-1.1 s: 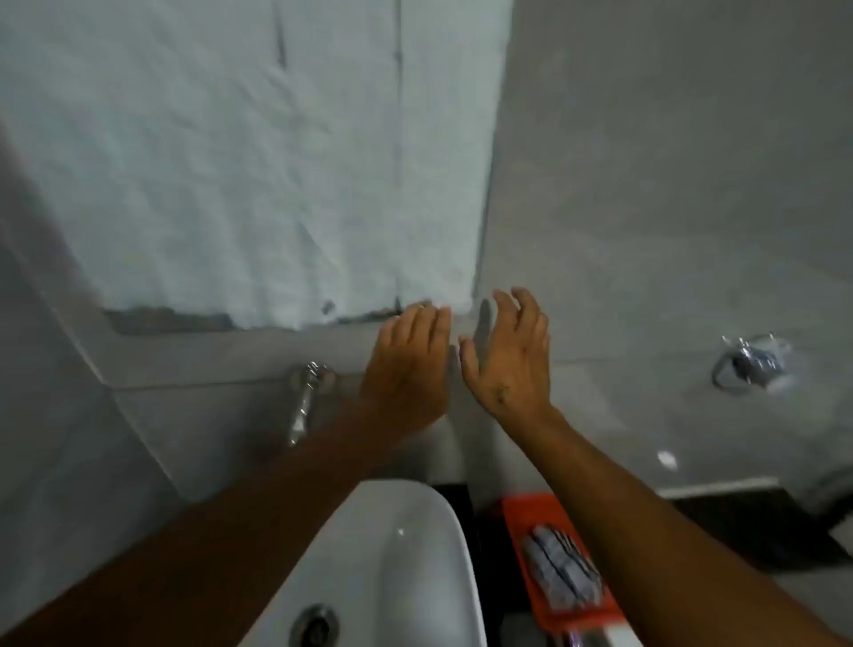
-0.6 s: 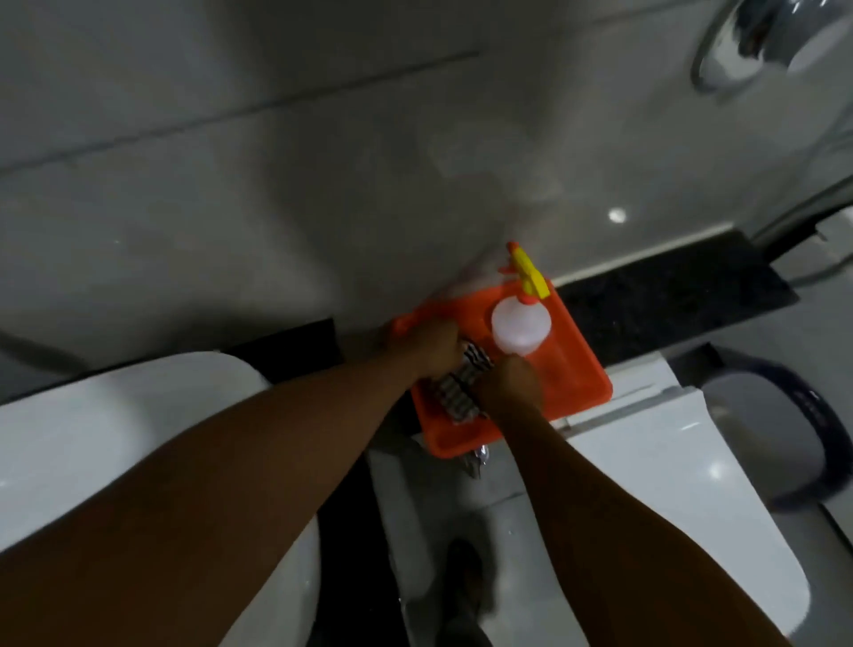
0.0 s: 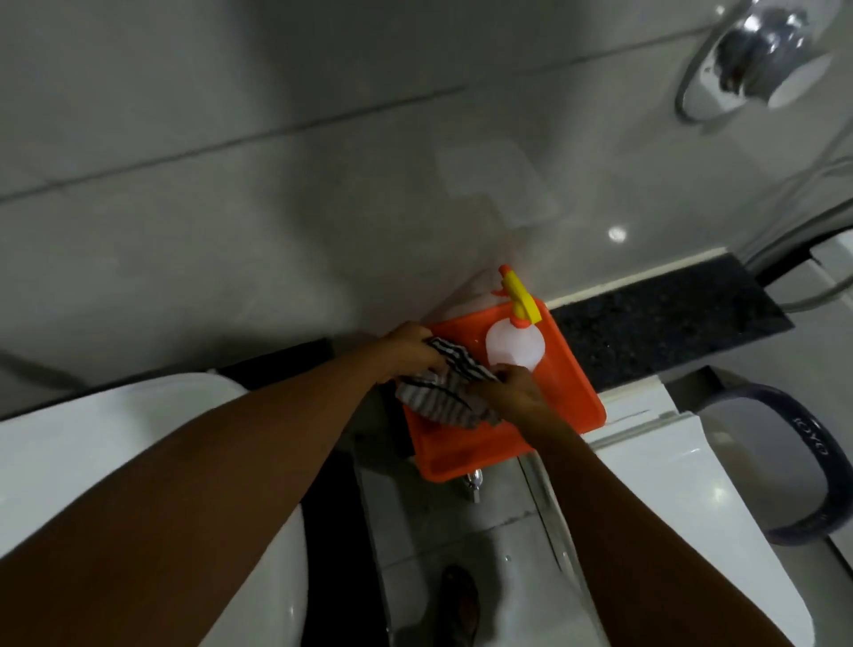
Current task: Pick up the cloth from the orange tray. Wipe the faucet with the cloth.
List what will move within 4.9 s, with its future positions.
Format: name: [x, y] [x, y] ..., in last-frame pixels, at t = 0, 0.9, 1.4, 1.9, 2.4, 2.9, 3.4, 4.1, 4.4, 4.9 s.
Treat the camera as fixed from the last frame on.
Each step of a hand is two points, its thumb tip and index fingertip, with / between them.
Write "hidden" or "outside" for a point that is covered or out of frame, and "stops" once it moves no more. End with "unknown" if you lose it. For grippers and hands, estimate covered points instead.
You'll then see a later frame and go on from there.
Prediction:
striped checkered cloth: [446, 387] outside outside outside outside outside outside outside outside outside
left hand: [445, 378]/[440, 365] outside outside outside outside outside outside outside outside outside
right hand: [468, 388]/[471, 387] outside outside outside outside outside outside outside outside outside

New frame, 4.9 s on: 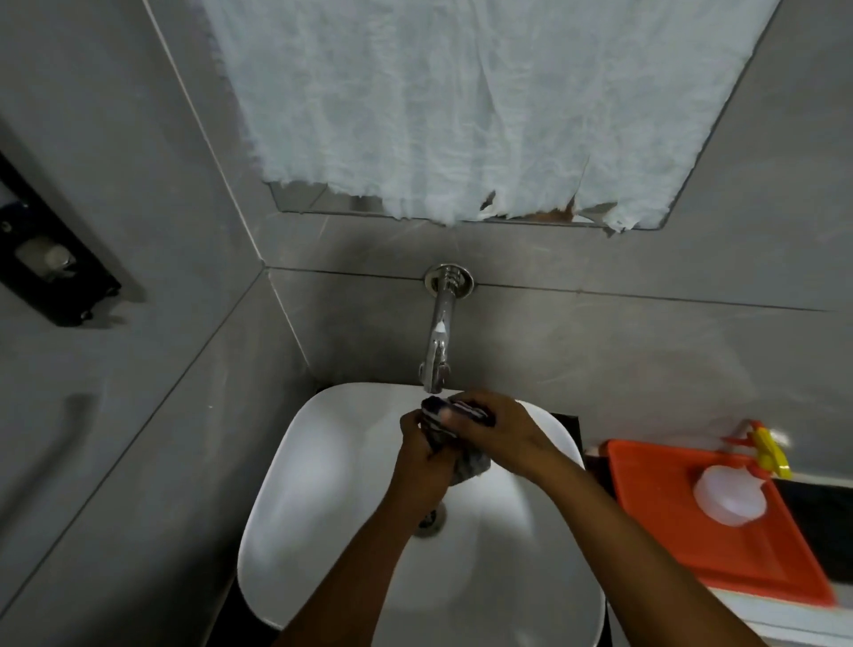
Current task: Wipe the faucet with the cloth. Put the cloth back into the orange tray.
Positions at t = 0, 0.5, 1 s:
striped checkered cloth: [457, 436] [628, 461] [668, 516]
left hand: [450, 422]/[471, 438] [611, 433]/[614, 419] [679, 491]/[677, 484]
right hand: [441, 410]/[445, 421] [646, 466]/[640, 464] [671, 525]/[662, 532]

